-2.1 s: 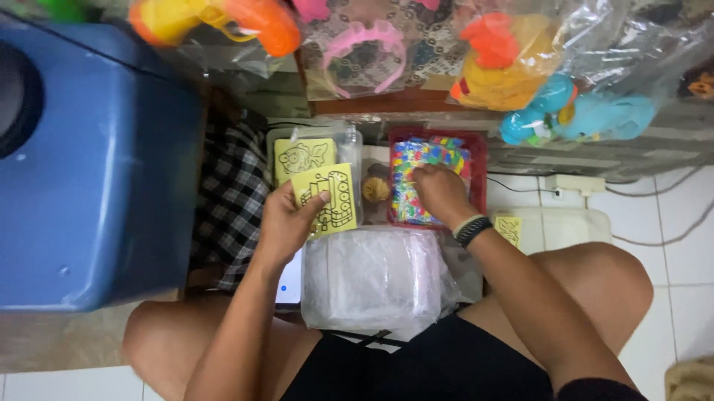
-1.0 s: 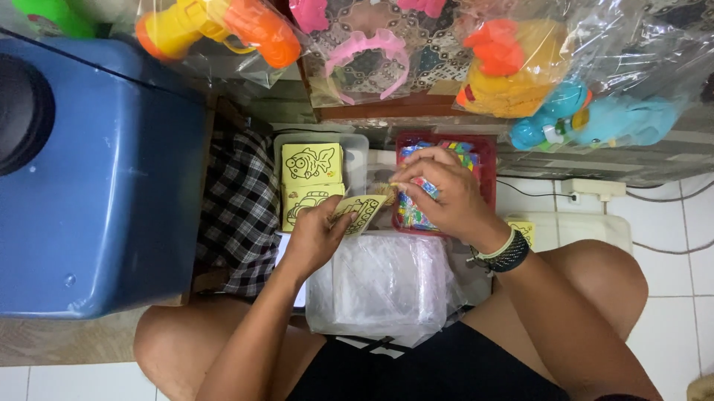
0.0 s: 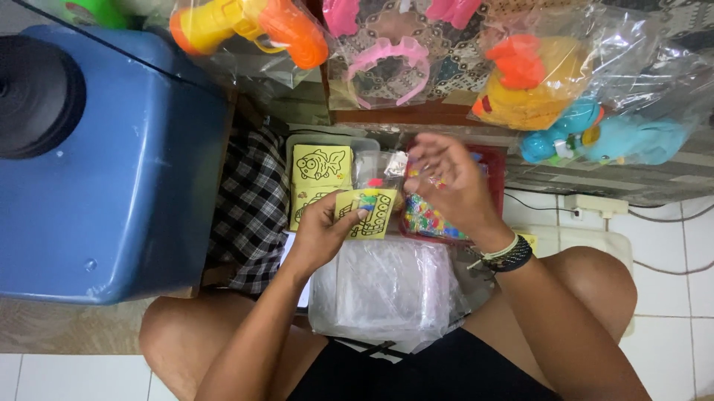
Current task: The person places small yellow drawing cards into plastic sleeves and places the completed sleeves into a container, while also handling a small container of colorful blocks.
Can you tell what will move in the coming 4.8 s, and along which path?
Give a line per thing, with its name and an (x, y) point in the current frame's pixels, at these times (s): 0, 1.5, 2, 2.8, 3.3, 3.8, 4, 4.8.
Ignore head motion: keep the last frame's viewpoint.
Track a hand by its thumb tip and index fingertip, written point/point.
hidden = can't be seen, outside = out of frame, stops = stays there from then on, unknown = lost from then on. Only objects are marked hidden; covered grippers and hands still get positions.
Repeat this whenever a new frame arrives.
yellow tank drawing card in plastic sleeve: (365, 214) (329, 199) (342, 204) (369, 219) (362, 212) (364, 211) (366, 212) (372, 213)
small packet of colorful pieces: (369, 197) (329, 176) (347, 183) (376, 211) (370, 204) (374, 210) (376, 212) (384, 221)
thin wooden stick: hidden hidden (399, 169) (383, 193) hidden hidden hidden hidden
left hand: (366, 216)/(366, 212) (329, 193)/(326, 195) (341, 201)/(341, 197) (365, 221)/(368, 214) (363, 212)/(363, 209) (349, 202)/(358, 198) (351, 203)/(358, 203) (361, 212)/(361, 179)
right hand: (405, 185)/(420, 139) (392, 201)/(392, 207) (415, 158)/(409, 158) (380, 193)/(375, 181) (385, 187)/(378, 180) (381, 190)/(374, 195) (379, 196)/(372, 201) (392, 170)/(387, 181)

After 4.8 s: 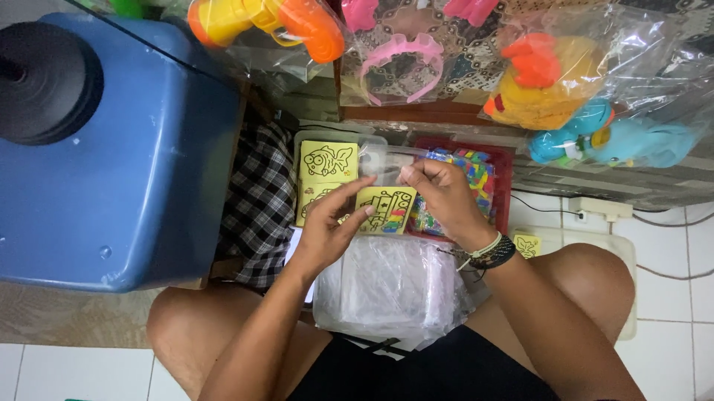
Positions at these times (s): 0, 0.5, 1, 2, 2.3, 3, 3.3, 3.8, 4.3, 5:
yellow tank drawing card in plastic sleeve: (384, 211) (374, 207) (377, 208) (380, 192) (384, 190) (679, 189) (643, 283) (535, 299) (540, 304) (533, 296)
small packet of colorful pieces: (395, 219) (385, 215) (389, 215) (396, 206) (403, 204) (672, 215) (648, 300) (586, 310) (545, 317) hidden
left hand: (373, 209)/(374, 177) (358, 197)/(361, 175) (355, 192)/(357, 188) (356, 195)/(354, 195) (362, 195)/(358, 202) (386, 259)/(384, 255) (362, 269)/(362, 258) (336, 281)/(336, 260) (345, 280)/(345, 259) (372, 281)/(379, 251)
right hand: (404, 169)/(398, 180) (394, 194)/(385, 176) (393, 191)/(398, 186) (399, 184)/(402, 182) (401, 181)/(408, 177) (711, 202)/outside (663, 296)/(669, 292) (550, 308)/(545, 304) (528, 302)/(519, 305) (531, 303)/(542, 300)

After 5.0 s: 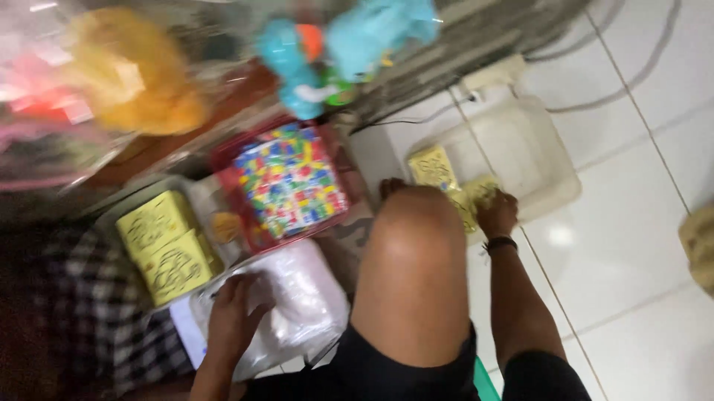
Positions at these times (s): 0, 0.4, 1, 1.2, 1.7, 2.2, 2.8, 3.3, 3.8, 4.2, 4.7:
yellow fish drawing card: (153, 226) (153, 226) (153, 226) (153, 226) (153, 226) (153, 226) (153, 226) (153, 226) (161, 221) (139, 241) (141, 272)
clear plastic sleeve: hidden hidden (157, 282) (154, 278) (172, 280) (156, 284) (89, 287) (24, 291) (5, 300) (10, 294) (54, 288)
left hand: (268, 308)/(257, 277) (262, 300)/(265, 293) (159, 299)/(147, 293) (162, 315)/(71, 282) (168, 301)/(164, 276) (163, 289)/(168, 277) (82, 297)/(70, 287) (46, 309)/(36, 301) (33, 315)/(23, 309) (37, 313)/(28, 305) (65, 305)/(68, 291)
right hand: (480, 203)/(492, 191) (477, 164)/(477, 158) (162, 287)/(162, 267) (169, 280)/(174, 279) (167, 261)/(171, 263) (150, 296)/(134, 270) (155, 255)/(141, 248) (180, 236)/(183, 229) (186, 220)/(197, 215) (151, 241)/(170, 236) (159, 270)/(133, 238)

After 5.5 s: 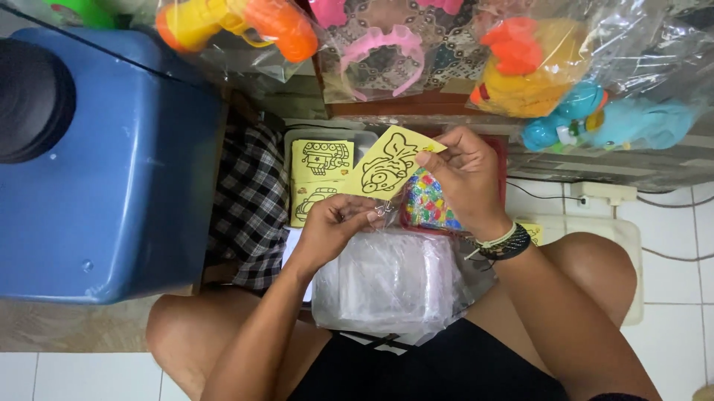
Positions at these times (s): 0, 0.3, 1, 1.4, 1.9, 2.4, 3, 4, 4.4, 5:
yellow fish drawing card: (392, 164) (388, 163) (395, 159) (387, 158) (384, 170) (362, 214) (357, 230) (341, 207) (357, 209) (371, 217)
clear plastic sleeve: (379, 212) (369, 216) (375, 221) (376, 217) (377, 220) (363, 210) (360, 221) (343, 200) (361, 205) (373, 213)
small packet of colorful pieces: hidden hidden hidden hidden hidden hidden hidden hidden (415, 169) (390, 198)
left hand: (374, 217)/(373, 205) (371, 217)/(373, 204) (374, 222)/(378, 206) (374, 226)/(379, 204) (371, 219)/(374, 204) (371, 215)/(365, 217) (373, 219)/(363, 194) (349, 200)/(340, 197) (355, 208)/(351, 198) (364, 220)/(358, 212)
right hand: (416, 157)/(429, 154) (411, 155)/(424, 138) (425, 146)/(432, 122) (418, 150)/(423, 127) (405, 157)/(408, 129) (379, 194)/(375, 178) (383, 200)/(383, 192) (440, 190)/(440, 186) (431, 169)/(431, 160) (404, 192)/(397, 191)

